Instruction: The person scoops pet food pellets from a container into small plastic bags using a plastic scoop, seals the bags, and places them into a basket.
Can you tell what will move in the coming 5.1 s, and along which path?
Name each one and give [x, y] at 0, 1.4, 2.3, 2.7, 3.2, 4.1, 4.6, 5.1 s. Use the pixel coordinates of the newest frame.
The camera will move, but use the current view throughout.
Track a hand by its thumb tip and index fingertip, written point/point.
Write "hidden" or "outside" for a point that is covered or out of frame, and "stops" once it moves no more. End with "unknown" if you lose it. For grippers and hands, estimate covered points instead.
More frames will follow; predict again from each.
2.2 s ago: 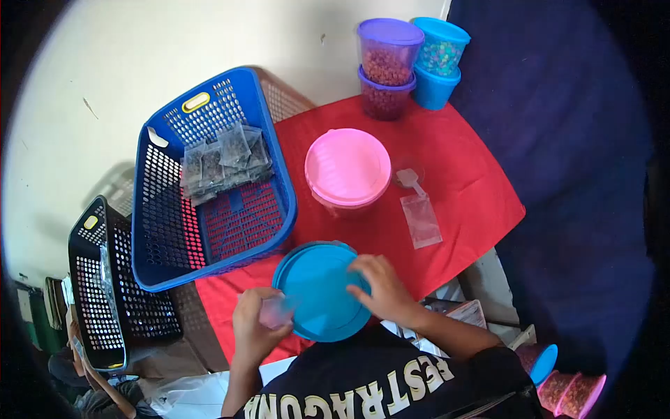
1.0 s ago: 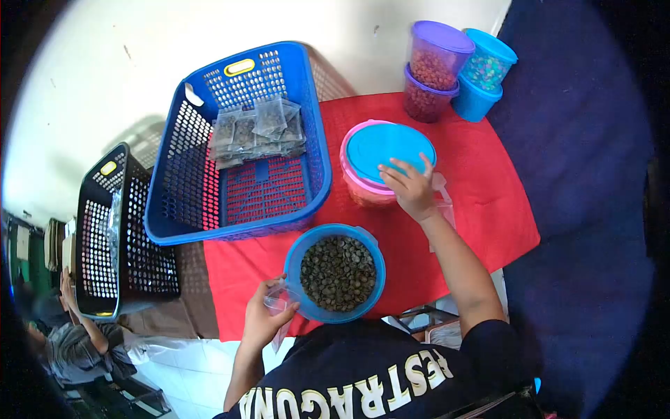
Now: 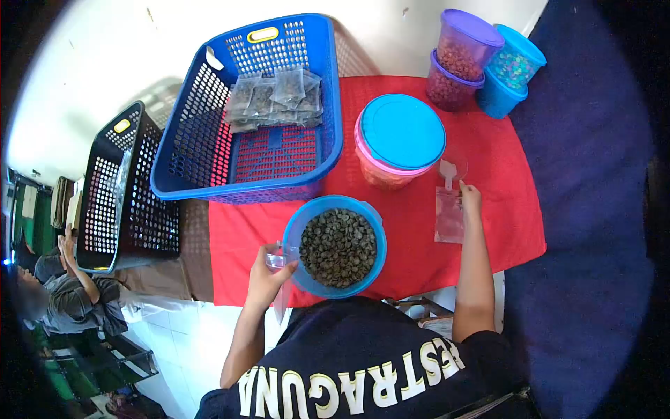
translucent plastic scoop: [449, 173] [374, 226] [342, 245] [348, 220] [360, 231] [339, 244] [359, 236] [353, 246]
small clear zip bag: [281, 266] [313, 263] [304, 260] [301, 257] [303, 259] [306, 260] [286, 259] [304, 268]
left hand: [295, 264]/[278, 248] [329, 272]/[307, 243] [320, 273]/[303, 242] [319, 269]/[301, 242] [318, 268]/[304, 240] [321, 270]/[304, 244] [303, 267]/[283, 247] [324, 279]/[301, 247]
right hand: [458, 178]/[458, 190] [384, 236]/[382, 230] [372, 226]/[370, 230] [361, 239]/[358, 233] [378, 236]/[376, 237] [378, 231]/[371, 236] [406, 218]/[397, 220] [404, 213]/[398, 217]

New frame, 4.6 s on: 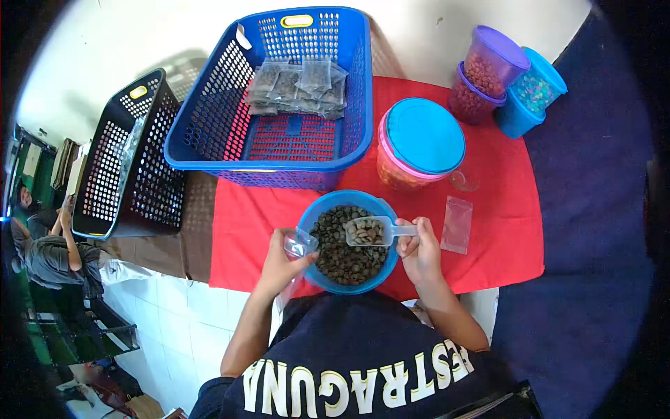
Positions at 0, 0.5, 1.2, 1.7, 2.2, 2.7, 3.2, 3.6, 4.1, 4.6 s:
translucent plastic scoop: [377, 231] [374, 240] [367, 244] [364, 241] [363, 237] [374, 232] [369, 237] [366, 237] [367, 231] [309, 278]
small clear zip bag: [298, 247] [320, 257] [325, 260] [327, 256] [327, 254] [327, 252] [331, 249] [330, 247] [325, 247] [306, 276]
left hand: [316, 257]/[295, 234] [339, 271]/[321, 235] [340, 273]/[324, 235] [342, 270]/[329, 231] unknown
right hand: [425, 219]/[416, 221] [427, 213]/[420, 217] [419, 215]/[411, 218] [412, 209]/[407, 213] [413, 208]/[408, 211] [426, 205]/[420, 207] [420, 209]/[416, 212] [417, 205]/[413, 208] [424, 200]/[419, 202] [330, 253]/[328, 251]

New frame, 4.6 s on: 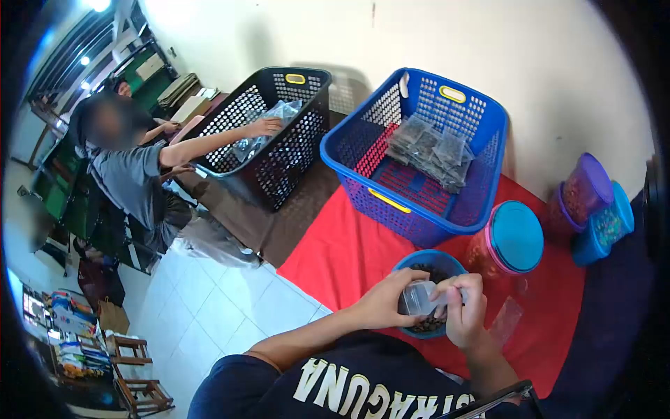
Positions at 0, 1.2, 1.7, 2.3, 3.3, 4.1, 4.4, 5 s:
translucent plastic scoop: [426, 300] [480, 334] [444, 319] [428, 288] [426, 299] [468, 300] [466, 310] [469, 296]
small clear zip bag: [408, 302] [416, 331] [402, 279] [392, 273] [403, 278] [384, 294] [401, 294] [416, 283]
left hand: [421, 318]/[426, 275] [406, 351]/[435, 326] [409, 293]/[408, 268] [404, 276]/[401, 265] [416, 287]/[413, 269] [396, 310]/[396, 281] [409, 312]/[407, 284] [419, 298]/[419, 268]
right hand: [451, 288]/[450, 286] [542, 324]/[529, 321] [448, 318]/[454, 319] [449, 296]/[449, 298] [439, 314]/[438, 313] [483, 311]/[481, 304] [480, 316]/[482, 315] [486, 302]/[494, 305]

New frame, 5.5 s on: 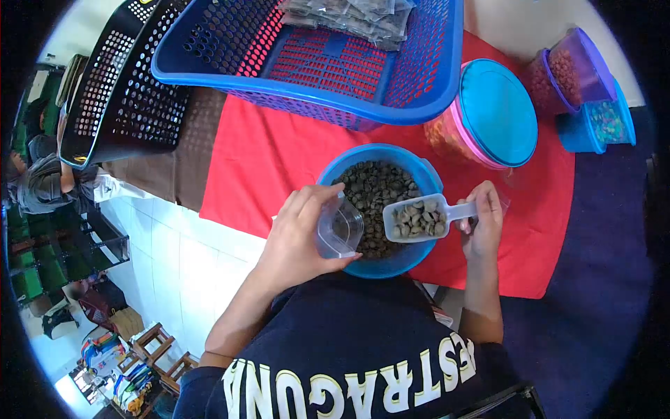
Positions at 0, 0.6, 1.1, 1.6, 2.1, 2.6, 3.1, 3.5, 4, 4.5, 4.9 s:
translucent plastic scoop: [427, 217] [408, 225] [409, 231] [413, 230] [405, 230] [417, 229] [416, 218] [412, 205] [416, 202] [428, 204] [480, 254]
small clear zip bag: [338, 226] [348, 242] [347, 253] [353, 253] [348, 252] [353, 249] [365, 231] [361, 225] [360, 216] [366, 221] [366, 227]
left hand: [350, 248]/[340, 186] [358, 265]/[358, 197] [354, 269]/[360, 214] [361, 271]/[366, 215] [356, 269]/[356, 213] [360, 269]/[364, 210] [378, 251]/[381, 190] [379, 240]/[377, 180] [377, 236]/[373, 175] [378, 247]/[374, 173] [389, 254]/[384, 165]
right hand: [479, 189]/[472, 199] [473, 189]/[466, 205] [475, 199]/[467, 204] [476, 200]/[472, 197] [468, 200]/[465, 198] [481, 193]/[477, 192] [475, 185]/[471, 189] [466, 178]/[462, 184] [472, 171]/[467, 179] [496, 180]/[489, 183] [512, 316]/[547, 316]

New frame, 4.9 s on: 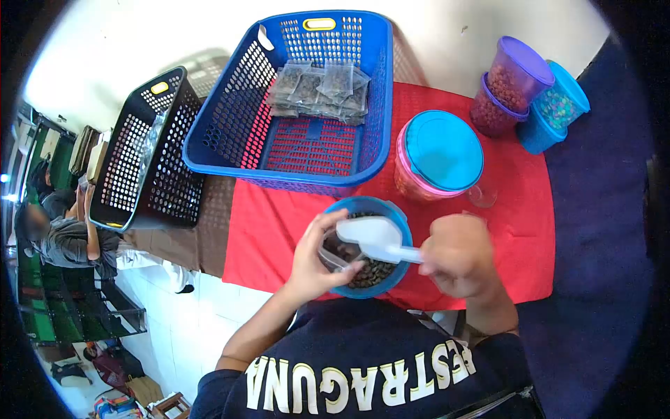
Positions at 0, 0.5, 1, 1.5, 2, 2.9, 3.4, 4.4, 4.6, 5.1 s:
round blue container lid: [444, 151] [444, 151] [444, 151] [444, 151] [444, 151] [385, 243] [364, 247] [360, 241] stops
translucent plastic scoop: [379, 238] [403, 248] [470, 229] [481, 199] stops
small clear zip bag: [339, 251] [314, 244] [308, 266] [287, 261] [282, 251] [285, 258] [281, 259] [351, 286] [353, 280] [357, 283]
left hand: [358, 266]/[343, 214] [294, 250]/[294, 176] [302, 257]/[282, 211] [301, 264]/[274, 225] [296, 254]/[272, 222] [301, 263]/[276, 226] [297, 269]/[277, 230] [335, 308]/[319, 257] [336, 290]/[331, 265] [335, 278]/[337, 268]
right hand: [413, 267]/[417, 254] [434, 259]/[439, 255] [465, 256]/[471, 254] [487, 204]/[491, 206] [448, 201]/[467, 175] [433, 229]/[433, 225] [408, 235]/[416, 229] [350, 319]/[352, 270] [353, 310]/[364, 262] [370, 280]/[374, 268]

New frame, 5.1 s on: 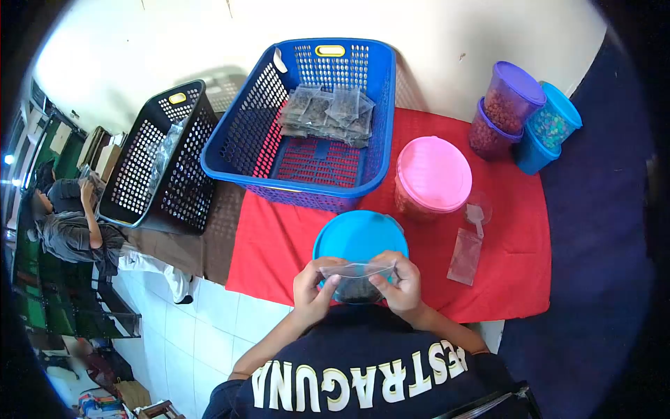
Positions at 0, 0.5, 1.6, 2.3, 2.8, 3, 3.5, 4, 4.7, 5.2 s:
small clear zip bag: [357, 281] [356, 280] [356, 287] [354, 282] [365, 260] [400, 254] [367, 270] [470, 211] [316, 81] [296, 92]
left hand: [338, 275]/[340, 266] [335, 272]/[336, 272] [353, 282]/[349, 277] [335, 280]/[335, 281] [325, 270]/[327, 251] [314, 271]/[316, 257] [329, 299]/[331, 283] [299, 294]/[307, 290] [246, 249]/[253, 247] [220, 243]/[228, 244]
right hand: [369, 279]/[372, 267] [379, 272]/[378, 268] [360, 280]/[363, 277] [375, 286]/[375, 270] [380, 274]/[365, 255] [411, 260]/[397, 248] [368, 286]/[367, 261] [439, 236]/[450, 216] [312, 83]/[321, 80] [296, 89]/[311, 83]

